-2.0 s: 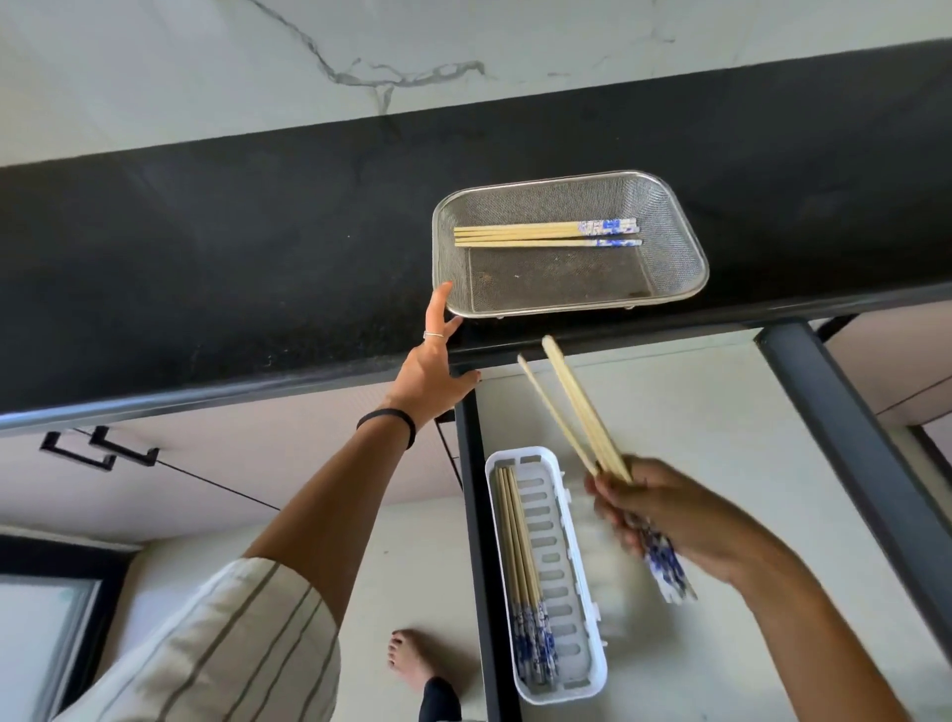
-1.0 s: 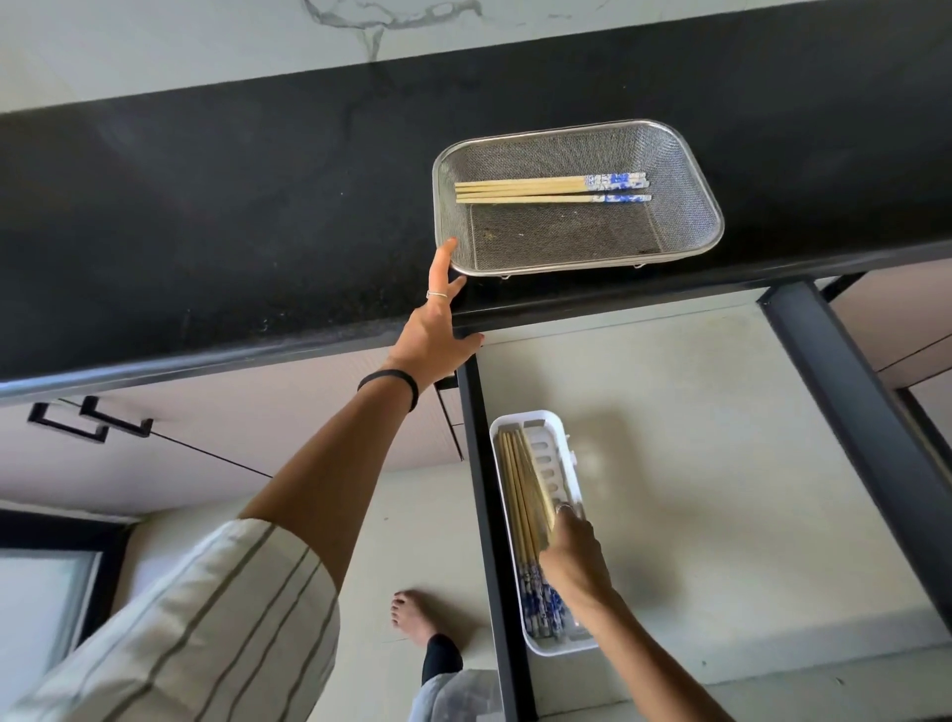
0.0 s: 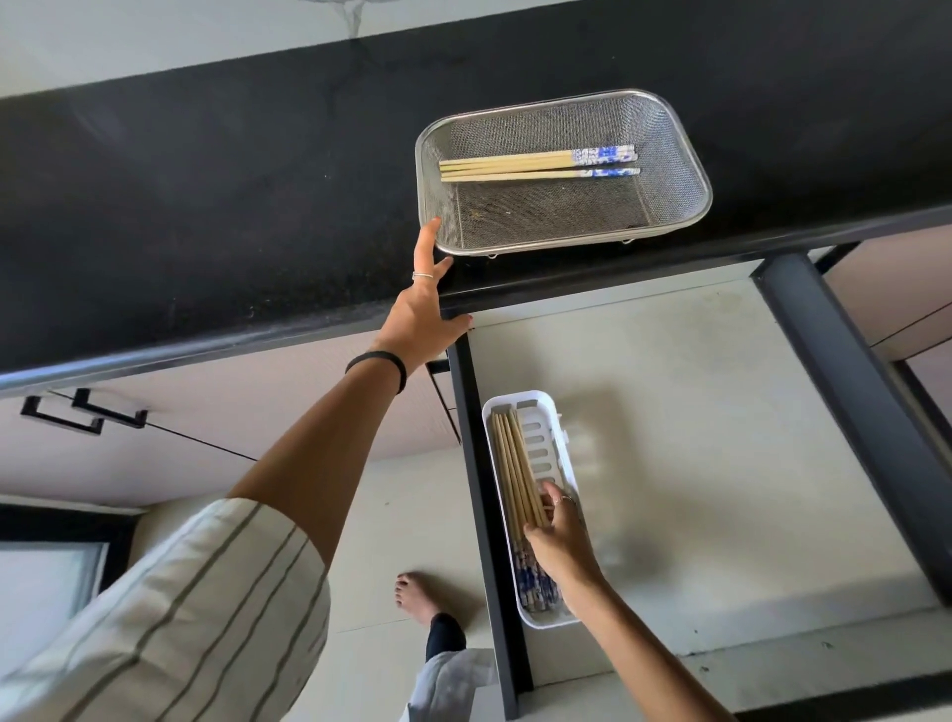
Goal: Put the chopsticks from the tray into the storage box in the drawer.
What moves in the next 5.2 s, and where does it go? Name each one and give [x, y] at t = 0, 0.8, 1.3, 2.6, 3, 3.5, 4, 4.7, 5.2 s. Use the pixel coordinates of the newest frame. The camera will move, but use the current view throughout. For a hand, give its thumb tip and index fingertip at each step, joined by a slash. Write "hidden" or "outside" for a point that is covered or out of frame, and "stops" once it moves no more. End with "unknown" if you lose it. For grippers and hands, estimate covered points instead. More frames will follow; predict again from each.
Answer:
right hand: [535, 532]/[537, 483] [542, 554]/[542, 494] [543, 554]/[542, 484] [550, 547]/[543, 484] [544, 545]/[536, 479] [543, 558]/[561, 502] [544, 563]/[551, 494] [540, 551]/[527, 493] [542, 545]/[522, 495]

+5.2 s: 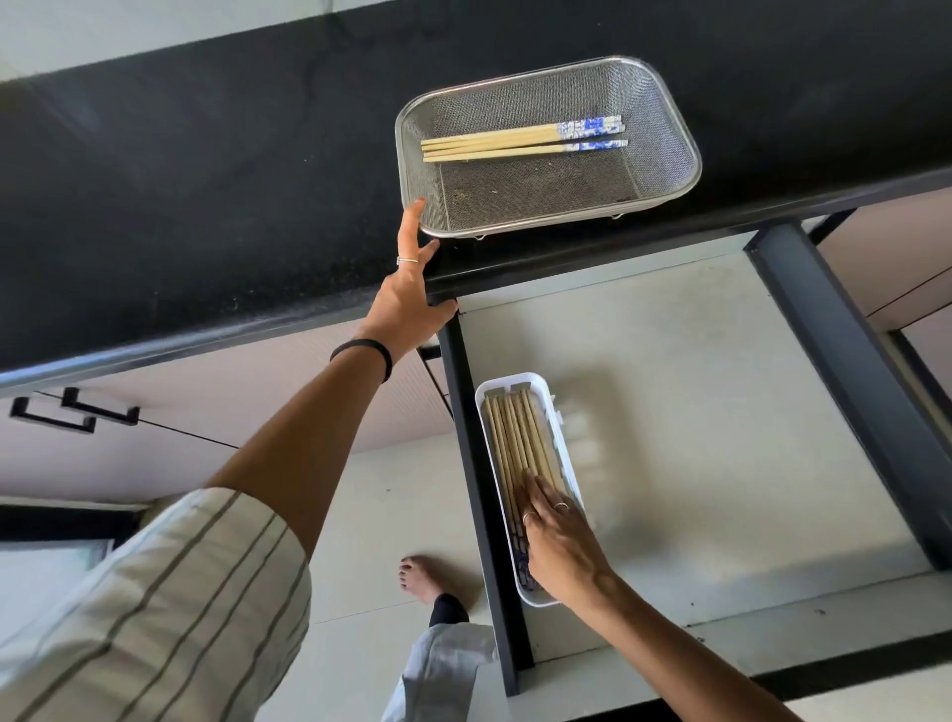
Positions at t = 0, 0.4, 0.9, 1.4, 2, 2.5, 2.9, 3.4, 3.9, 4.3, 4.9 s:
right hand: [538, 525]/[517, 477] [538, 523]/[512, 465] [535, 533]/[536, 464] [536, 537]/[511, 491] [522, 535]/[504, 506] [535, 522]/[491, 485] [532, 534]/[514, 480] [532, 528]/[516, 484] [528, 524]/[500, 482] [525, 526]/[526, 468] [534, 521]/[534, 466]

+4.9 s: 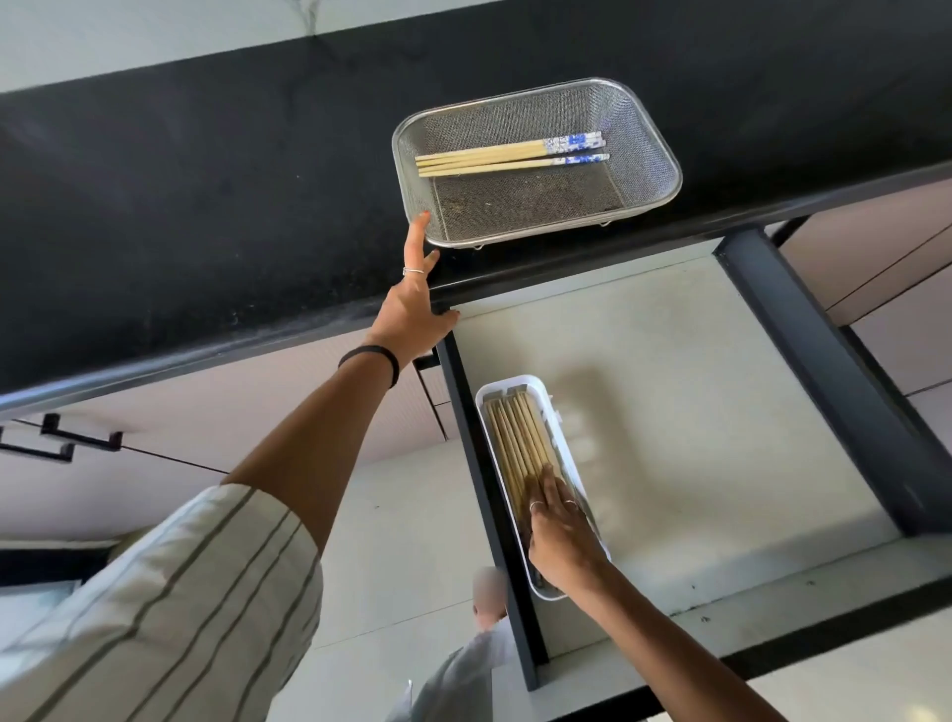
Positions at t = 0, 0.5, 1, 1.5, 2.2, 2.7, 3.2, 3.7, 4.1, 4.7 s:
bunch of wooden chopsticks with blue-patterned ends: [512, 155] [512, 155] [512, 155] [514, 157] [515, 167] [516, 168] [515, 161] [530, 167] [551, 160] [579, 488]
right hand: [540, 520]/[536, 466] [534, 520]/[534, 474] [552, 328]/[543, 303] [544, 195]/[544, 139] [546, 189]/[532, 147] [554, 205]/[532, 149] [536, 187]/[530, 135] [562, 164]/[545, 144] [577, 175]/[564, 177] [569, 494]/[563, 498]

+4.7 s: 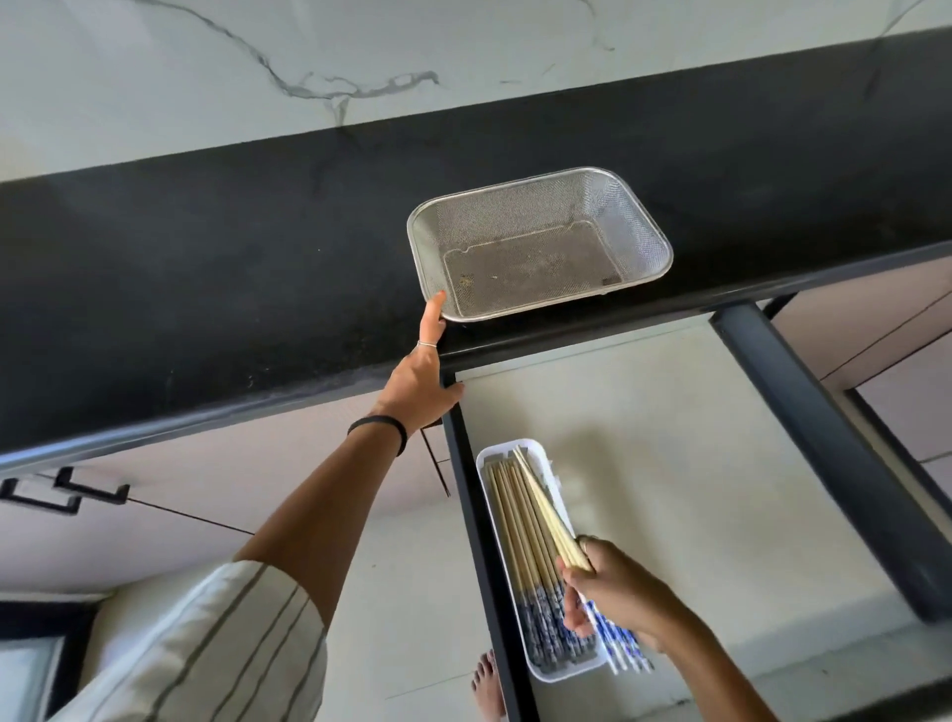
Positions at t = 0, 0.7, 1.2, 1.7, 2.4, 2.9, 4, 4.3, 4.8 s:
bunch of wooden chopsticks with blue-patterned ends: [579, 563] [564, 549] [555, 547] [563, 551] [552, 546] [551, 547] hidden hidden hidden
left hand: [457, 388]/[436, 290] [484, 414]/[452, 311] [529, 633]/[488, 515] [528, 639]/[488, 516] stops
right hand: [568, 569]/[561, 573] [570, 569]/[568, 558] [566, 572]/[555, 554] [559, 593]/[569, 559] [546, 589]/[562, 526] [544, 588]/[551, 527] [520, 608]/[522, 553] [521, 612]/[517, 550] [526, 607]/[528, 544]

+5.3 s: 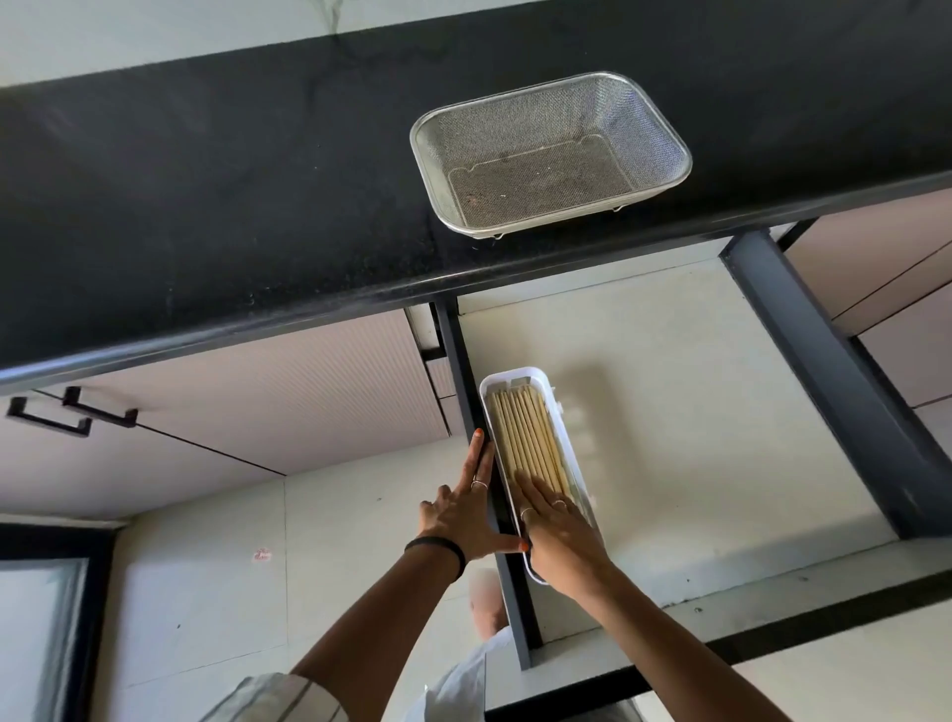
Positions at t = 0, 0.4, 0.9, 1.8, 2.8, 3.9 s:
right hand: [520, 529]/[510, 473] [519, 522]/[537, 457] [505, 515]/[502, 465] [524, 505]/[537, 455] [522, 523]/[540, 480] [528, 525]/[531, 488]

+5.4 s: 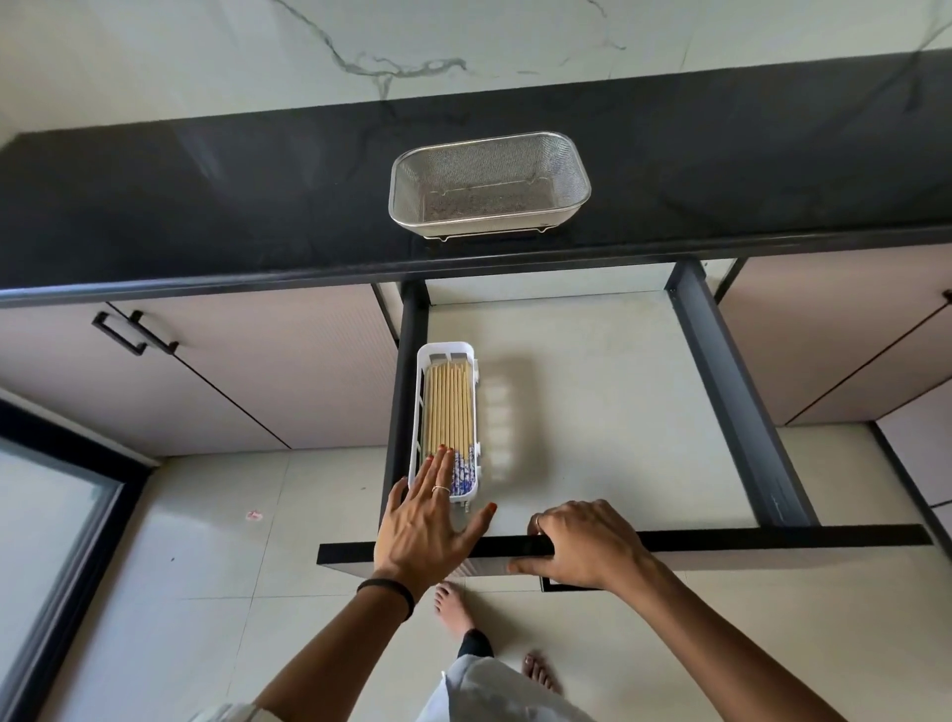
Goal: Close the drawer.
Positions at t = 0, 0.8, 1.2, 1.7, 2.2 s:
kitchen drawer with black sides: [583, 417] [554, 307] [547, 290] [524, 303] [526, 301]
left hand: [489, 504]/[449, 443] [485, 372]/[478, 315] [441, 382]/[427, 325] [465, 312]/[433, 291] [456, 314]/[428, 286]
right hand: [510, 568]/[536, 535] [505, 371]/[529, 337] [500, 366]/[525, 321] [481, 320]/[521, 286] [507, 299]/[514, 278]

